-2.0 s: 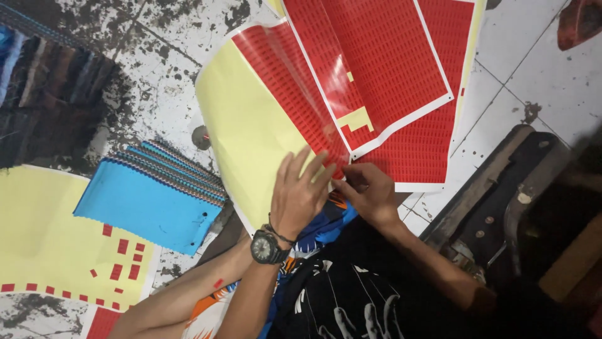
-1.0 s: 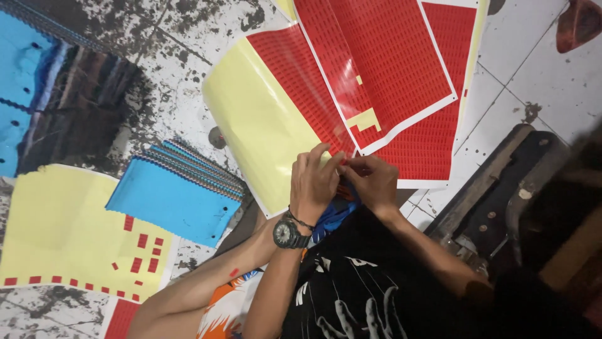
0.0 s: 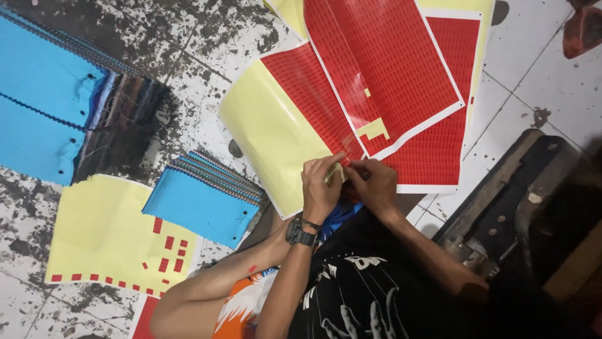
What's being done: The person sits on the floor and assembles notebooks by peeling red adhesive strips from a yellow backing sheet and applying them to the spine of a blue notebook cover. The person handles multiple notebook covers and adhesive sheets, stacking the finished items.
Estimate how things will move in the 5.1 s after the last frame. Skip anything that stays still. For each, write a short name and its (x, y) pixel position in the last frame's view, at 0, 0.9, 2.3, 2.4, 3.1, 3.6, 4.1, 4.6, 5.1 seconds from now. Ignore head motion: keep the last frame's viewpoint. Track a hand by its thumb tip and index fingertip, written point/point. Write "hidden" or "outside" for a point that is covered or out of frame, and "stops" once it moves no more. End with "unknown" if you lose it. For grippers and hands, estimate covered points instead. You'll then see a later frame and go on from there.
left hand: (339, 173)/(344, 157) (341, 174)/(327, 142) (339, 170)/(317, 143) (341, 168)/(314, 142) (329, 153)/(309, 123) (327, 148)/(308, 121) (322, 144)/(295, 118) (329, 148)/(305, 113) (263, 145)/(264, 122)
right hand: (343, 169)/(350, 163) (343, 168)/(348, 159) (342, 171)/(346, 160) (344, 172)/(346, 157) (336, 161)/(345, 151) (336, 160)/(341, 155) (333, 155)/(342, 145) (334, 153)/(338, 151) (301, 184)/(308, 166)

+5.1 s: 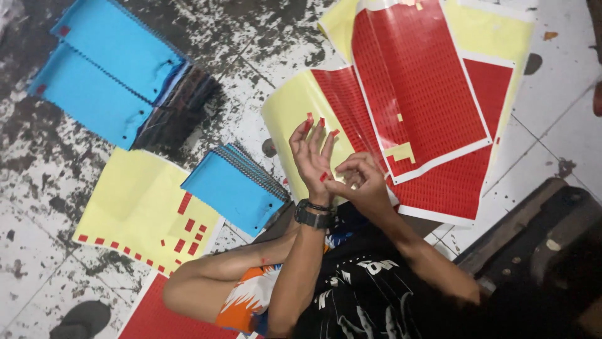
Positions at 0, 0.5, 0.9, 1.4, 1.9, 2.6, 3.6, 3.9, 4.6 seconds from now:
small red sticker: hidden (253, 183) (226, 195) (194, 188) (198, 181) hidden hidden hidden hidden
left hand: (304, 141)/(307, 122) (228, 188)/(250, 185) (206, 212)/(214, 199) (208, 199)/(204, 194) (205, 200)/(196, 189) (202, 202)/(188, 188) (193, 210)/(169, 188) (196, 208)/(176, 186) (198, 209)/(174, 189)
right hand: (329, 184)/(338, 169) (263, 184)/(256, 182) (233, 195)/(233, 195) (198, 187)/(199, 185) (205, 178)/(210, 175) (202, 167)/(206, 169) (201, 192)/(197, 187) (203, 189)/(201, 187) (205, 183)/(207, 183)

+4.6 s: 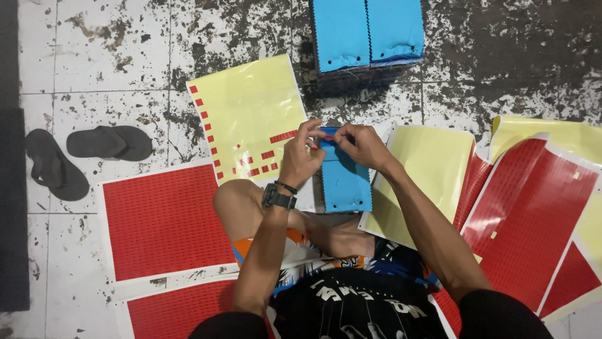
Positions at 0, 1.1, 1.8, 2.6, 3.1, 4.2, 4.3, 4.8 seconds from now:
left hand: (319, 153)/(321, 124) (315, 147)/(319, 133) (316, 140)/(317, 121) (325, 147)/(328, 134) (308, 139)/(307, 123) (322, 148)/(324, 152) (322, 148)/(325, 148) (325, 140)/(324, 139)

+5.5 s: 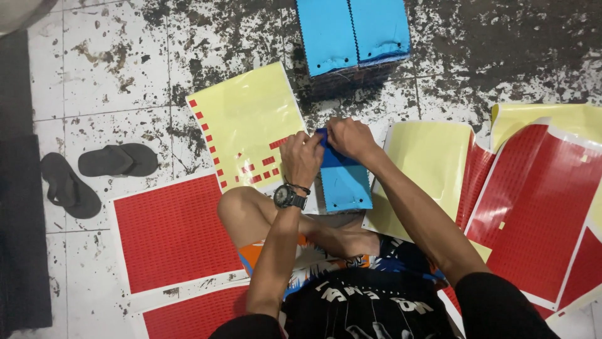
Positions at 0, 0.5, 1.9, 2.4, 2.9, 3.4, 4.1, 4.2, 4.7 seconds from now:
small red sticker: hidden hidden hidden hidden hidden hidden (322, 152) (323, 152) (322, 137)
left hand: (316, 146)/(320, 140) (321, 145)/(319, 137) (321, 147)/(315, 137) (322, 147)/(314, 137) (319, 146)/(321, 138) (315, 144)/(319, 133) (318, 119)/(325, 115) (321, 119)/(327, 115) (314, 146)/(311, 140)
right hand: (331, 136)/(333, 137) (329, 142)/(328, 135) (328, 135)/(328, 135) (329, 132)/(326, 133) (327, 137)/(325, 137) (328, 128)/(332, 130) (326, 155)/(323, 153) (325, 155)/(323, 155) (329, 139)/(328, 141)

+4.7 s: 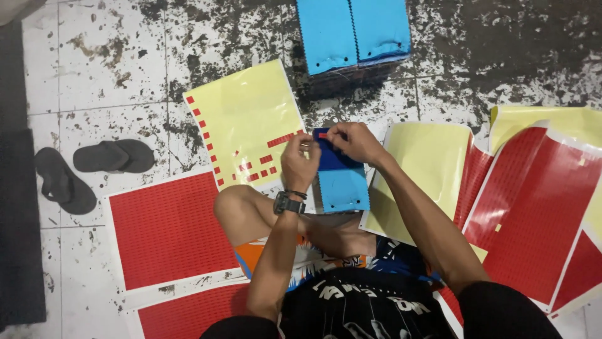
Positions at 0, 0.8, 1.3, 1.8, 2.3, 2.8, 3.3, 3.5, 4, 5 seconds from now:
small red sticker: hidden hidden hidden (323, 157) (326, 143) (323, 137) (321, 136) hidden hidden hidden
left hand: (314, 144)/(311, 138) (319, 148)/(321, 136) (299, 121)/(310, 114) (314, 117)/(324, 111) (302, 136)/(303, 129) (318, 148)/(320, 139) (315, 147)/(318, 135) (313, 142)/(315, 132) (321, 143)/(325, 140) (317, 138)/(326, 141)
right hand: (329, 138)/(328, 140) (333, 133)/(330, 122) (332, 167)/(329, 158) (326, 161)/(323, 160) (330, 146)/(329, 146) (329, 136)/(330, 138) (333, 129)/(336, 133) (338, 133)/(339, 136) (346, 175)/(336, 157) (346, 216)/(349, 216)

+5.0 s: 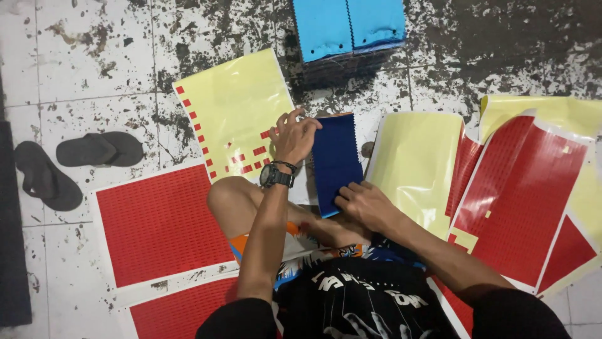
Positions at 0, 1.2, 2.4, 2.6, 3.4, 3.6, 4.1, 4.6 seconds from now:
left hand: (312, 126)/(320, 130) (421, 197)/(432, 192) (454, 208)/(450, 205) (444, 211)/(452, 208) (443, 205)/(467, 182) (438, 206)/(470, 191) (453, 202)/(452, 170) (449, 193)/(451, 159)
right hand: (341, 205)/(344, 204) (448, 212)/(451, 202) (443, 213)/(454, 209) (431, 211)/(440, 211) (431, 208)/(438, 210) (431, 208)/(437, 208) (446, 212)/(454, 204) (442, 206)/(451, 203)

